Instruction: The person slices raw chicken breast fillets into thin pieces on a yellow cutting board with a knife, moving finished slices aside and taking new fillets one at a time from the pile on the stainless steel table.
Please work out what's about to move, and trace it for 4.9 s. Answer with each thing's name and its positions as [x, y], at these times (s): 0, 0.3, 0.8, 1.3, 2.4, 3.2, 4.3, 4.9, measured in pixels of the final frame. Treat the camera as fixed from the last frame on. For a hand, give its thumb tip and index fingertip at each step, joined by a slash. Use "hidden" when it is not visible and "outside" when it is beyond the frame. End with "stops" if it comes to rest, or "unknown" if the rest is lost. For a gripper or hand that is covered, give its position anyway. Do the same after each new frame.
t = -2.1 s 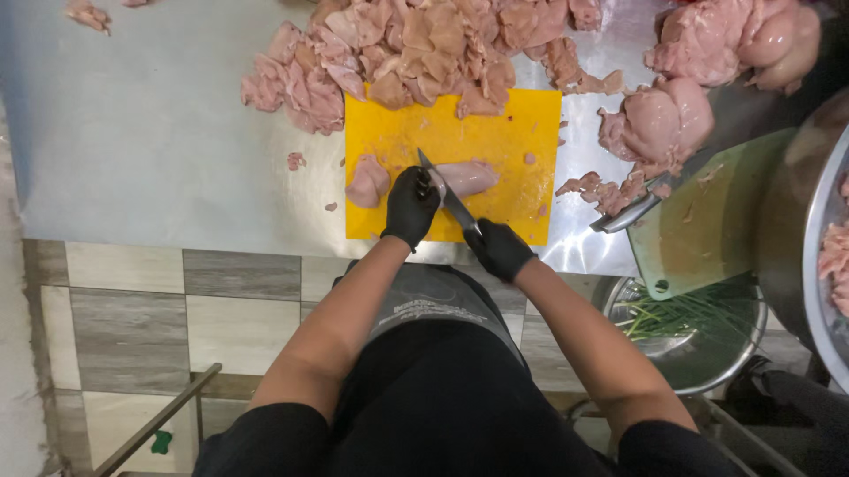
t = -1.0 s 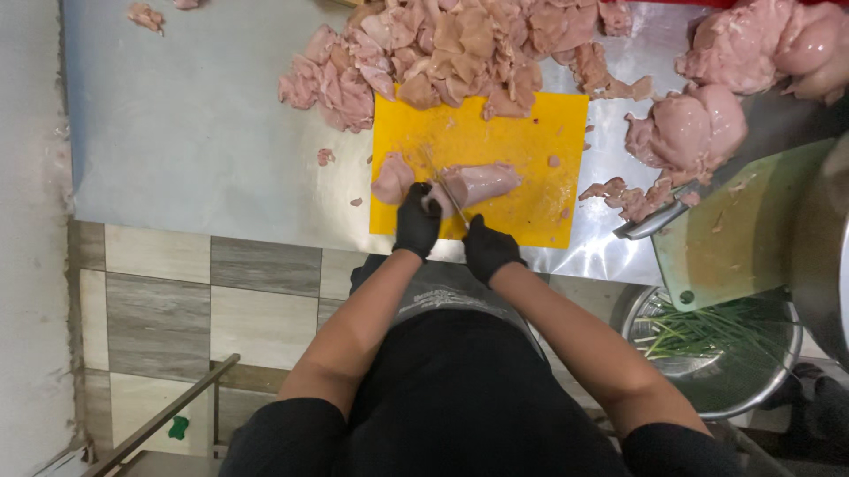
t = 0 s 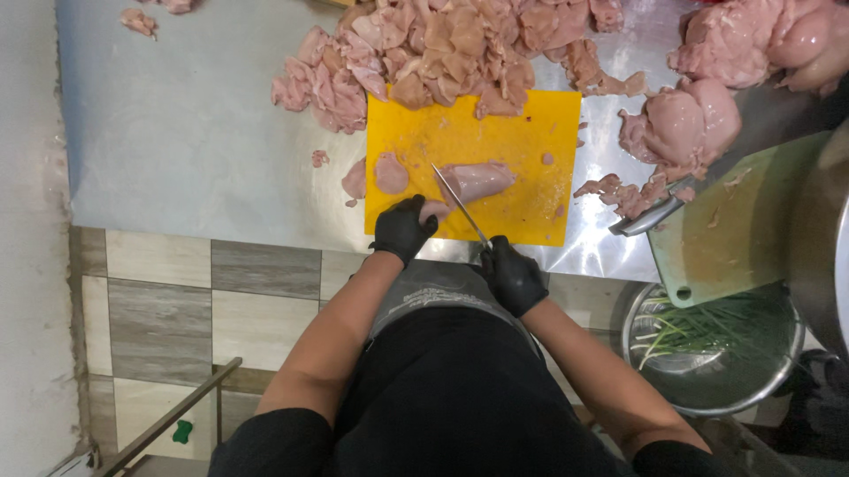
kitchen knife with red handle: [467, 215] [465, 225] [481, 208] [448, 158] [489, 220] [458, 155] [472, 227] [492, 206]
thin raw chicken slice: [432, 211] [392, 184] [284, 128] stops
left hand: [435, 218]/[423, 204] [395, 184]/[381, 180] [456, 182]/[443, 168] [455, 181]/[438, 173] [436, 180]/[424, 162] [459, 172]/[452, 158] [444, 178]/[434, 151] [465, 170]/[461, 153]
right hand: [483, 255]/[494, 249] [480, 258]/[491, 250] [492, 237]/[501, 243] [455, 196]/[466, 196] [507, 259]/[517, 254] [466, 190]/[476, 187] [484, 275]/[476, 257] [498, 236]/[509, 244]

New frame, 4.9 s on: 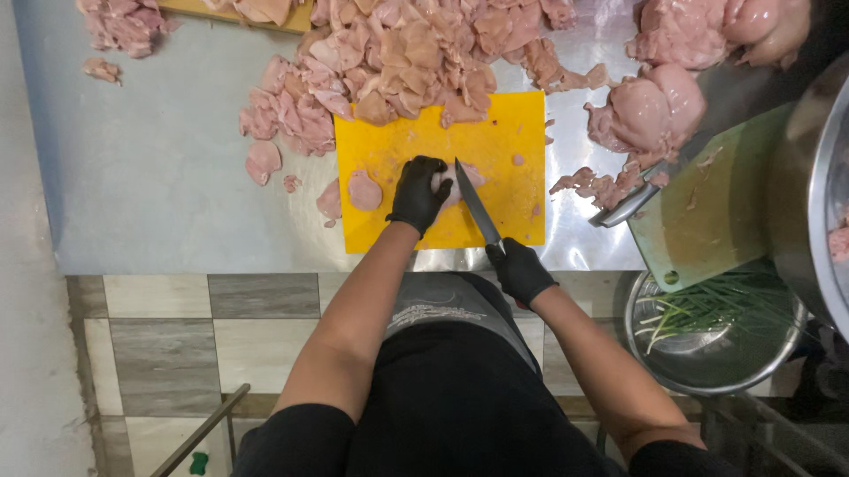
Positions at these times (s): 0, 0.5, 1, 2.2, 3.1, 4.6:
kitchen knife with red handle: [480, 215] [447, 169] [448, 202] [485, 255] [527, 206] [480, 229]
round raw chicken slice: [363, 191] [363, 191] [363, 191] [334, 167] [296, 182] [296, 182]
left hand: [449, 183]/[443, 166] [445, 189]/[439, 172] [440, 192]/[435, 174] [387, 216]/[389, 192] [453, 188]/[443, 175] [449, 194]/[438, 186]
right hand: [489, 244]/[501, 250] [453, 212]/[462, 222] [448, 231]/[461, 234] [499, 286]/[508, 284] [523, 244]/[523, 252] [488, 264]/[489, 260]

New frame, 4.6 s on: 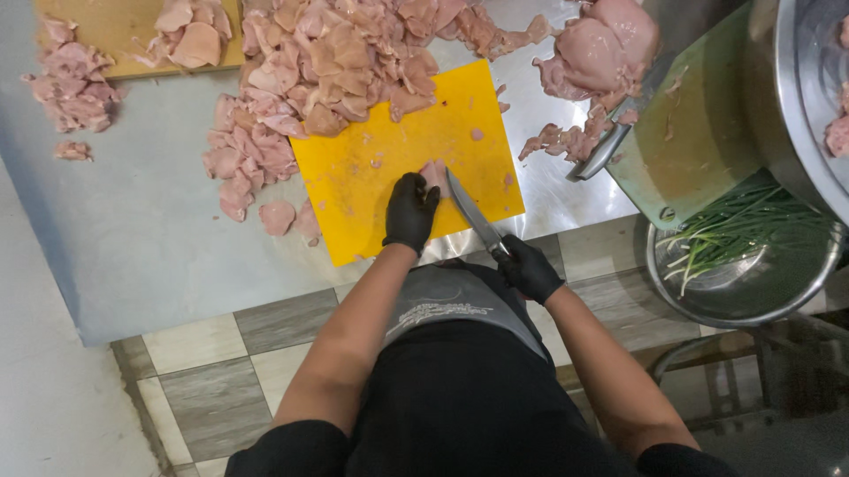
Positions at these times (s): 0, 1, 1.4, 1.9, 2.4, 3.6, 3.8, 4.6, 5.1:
kitchen knife with red handle: [476, 217] [465, 202] [437, 172] [452, 198] [421, 203] [501, 190] [499, 192] [505, 202] [503, 202]
small flat piece of raw chicken: hidden hidden hidden hidden hidden hidden hidden [325, 137] [422, 173]
left hand: [435, 189]/[422, 184] [437, 182]/[426, 174] [435, 186]/[426, 176] [435, 192]/[425, 183] [412, 200]/[411, 205] [330, 225]/[285, 206] [325, 220]/[292, 195] [338, 153]/[317, 142] [405, 192]/[399, 177]
right hand: [493, 252]/[494, 248] [483, 236]/[489, 233] [451, 200]/[460, 197] [468, 225]/[477, 216] [448, 248]/[449, 218] [514, 231]/[515, 228] [514, 229]/[517, 229] [501, 242]/[517, 245] [490, 238]/[498, 241]

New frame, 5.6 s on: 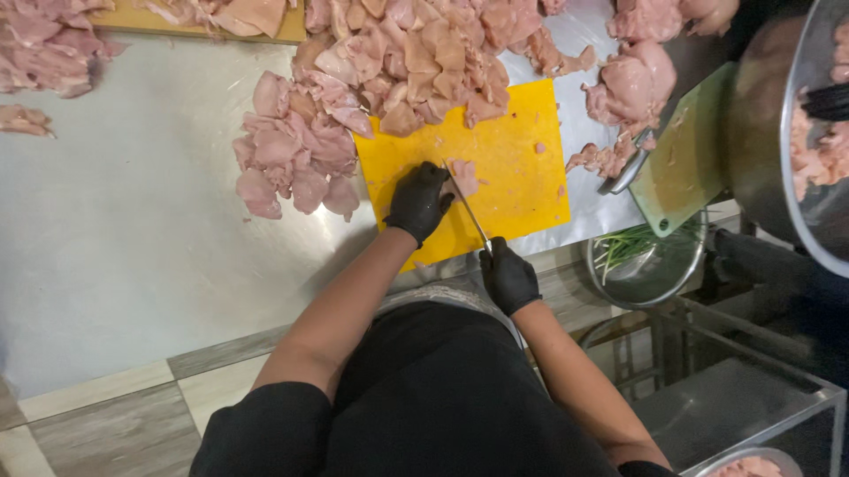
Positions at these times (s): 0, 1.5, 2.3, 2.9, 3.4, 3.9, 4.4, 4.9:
kitchen knife with red handle: [474, 219] [455, 216] [445, 226] [526, 208] [531, 228] [547, 202] [589, 213] [605, 190]
small flat piece of raw chicken: [460, 179] [451, 187] [440, 190] [439, 179] hidden hidden hidden hidden
left hand: [450, 198]/[443, 179] [433, 216]/[428, 202] [416, 228]/[416, 216] [449, 200]/[450, 178] [357, 188]/[321, 144] [419, 136]/[411, 95] [607, 108]/[587, 67] [614, 99]/[602, 74]
right hand: [480, 252]/[491, 247] [470, 256]/[483, 254] [461, 255]/[470, 254] [512, 241]/[510, 248] [522, 260]/[526, 263] [545, 237]/[551, 236] [581, 247]/[579, 250] [600, 224]/[595, 230]

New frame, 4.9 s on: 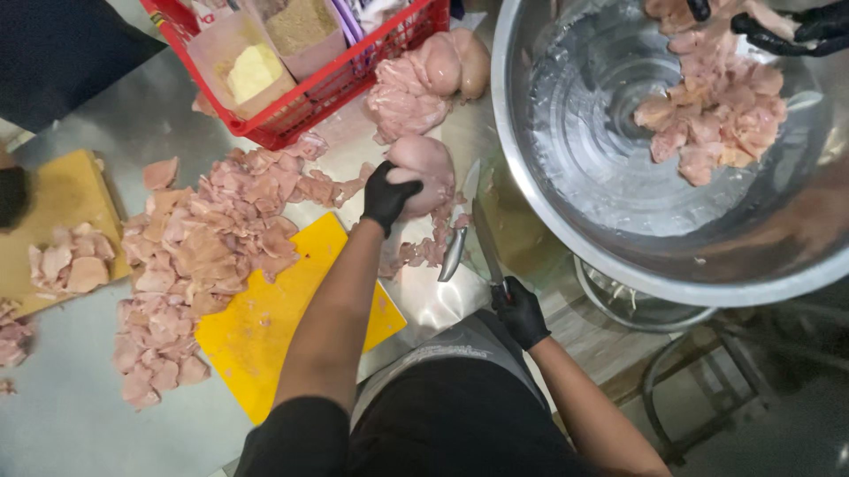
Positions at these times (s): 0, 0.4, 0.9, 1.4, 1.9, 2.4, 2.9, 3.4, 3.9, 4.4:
kitchen knife with red handle: [490, 252] [424, 258] [418, 245] [388, 272] [362, 296] [371, 289] [356, 282] [330, 272] [328, 273] [372, 299]
large raw chicken breast: [421, 174] [339, 187] [338, 234] [325, 301] [334, 299] [339, 296] [345, 296] [344, 288] [342, 285] [346, 292]
left hand: [424, 185]/[410, 167] [352, 213]/[318, 194] [351, 251]/[324, 234] [317, 297]/[318, 270] [333, 302]/[322, 290] [339, 299]/[327, 288] [344, 295]/[331, 284] [343, 289]/[329, 277] [342, 290]/[330, 277] [339, 293]/[332, 283]
right hand: [493, 288]/[497, 294] [448, 288]/[452, 291] [427, 266]/[429, 277] [428, 318]/[408, 291] [394, 322]/[404, 311] [401, 315]/[412, 302] [383, 307]/[391, 293] [357, 298]/[364, 283] [351, 297]/[361, 283] [391, 324]/[400, 311]

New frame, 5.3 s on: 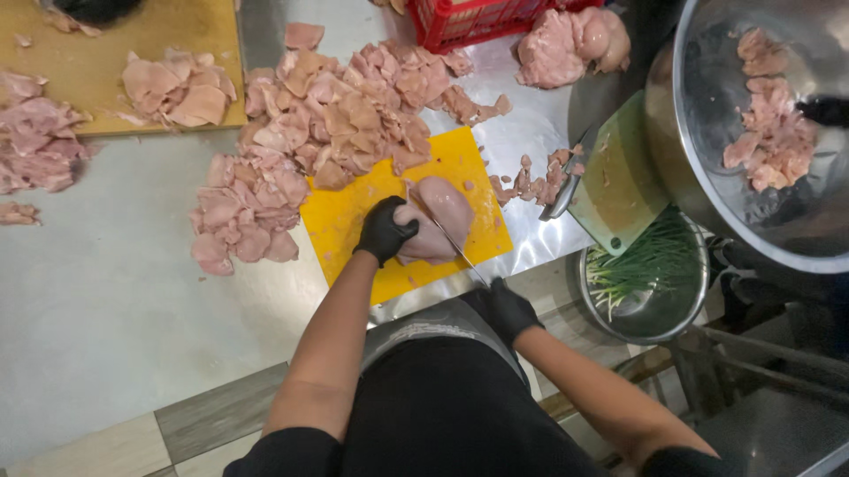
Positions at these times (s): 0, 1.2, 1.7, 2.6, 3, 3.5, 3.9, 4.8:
kitchen knife with red handle: [455, 246] [470, 224] [445, 246] [417, 243] [385, 234] [424, 261] [444, 274] [430, 199]
large raw chicken breast: [432, 220] [401, 210] [400, 207] [397, 211] [396, 215] [396, 222] [396, 222] [393, 237]
left hand: [419, 225]/[411, 211] [398, 192]/[382, 174] [373, 237]/[371, 237] [374, 253]/[372, 248] [378, 261]/[374, 251] [322, 272]/[322, 267] [354, 207]/[324, 189] [388, 239]/[393, 224]
right hand: [478, 286]/[485, 284] [474, 257]/[487, 253] [462, 277]/[470, 267] [440, 266]/[451, 258] [409, 257]/[419, 244] [452, 291]/[464, 280] [474, 297]/[481, 287] [448, 234]/[453, 216]

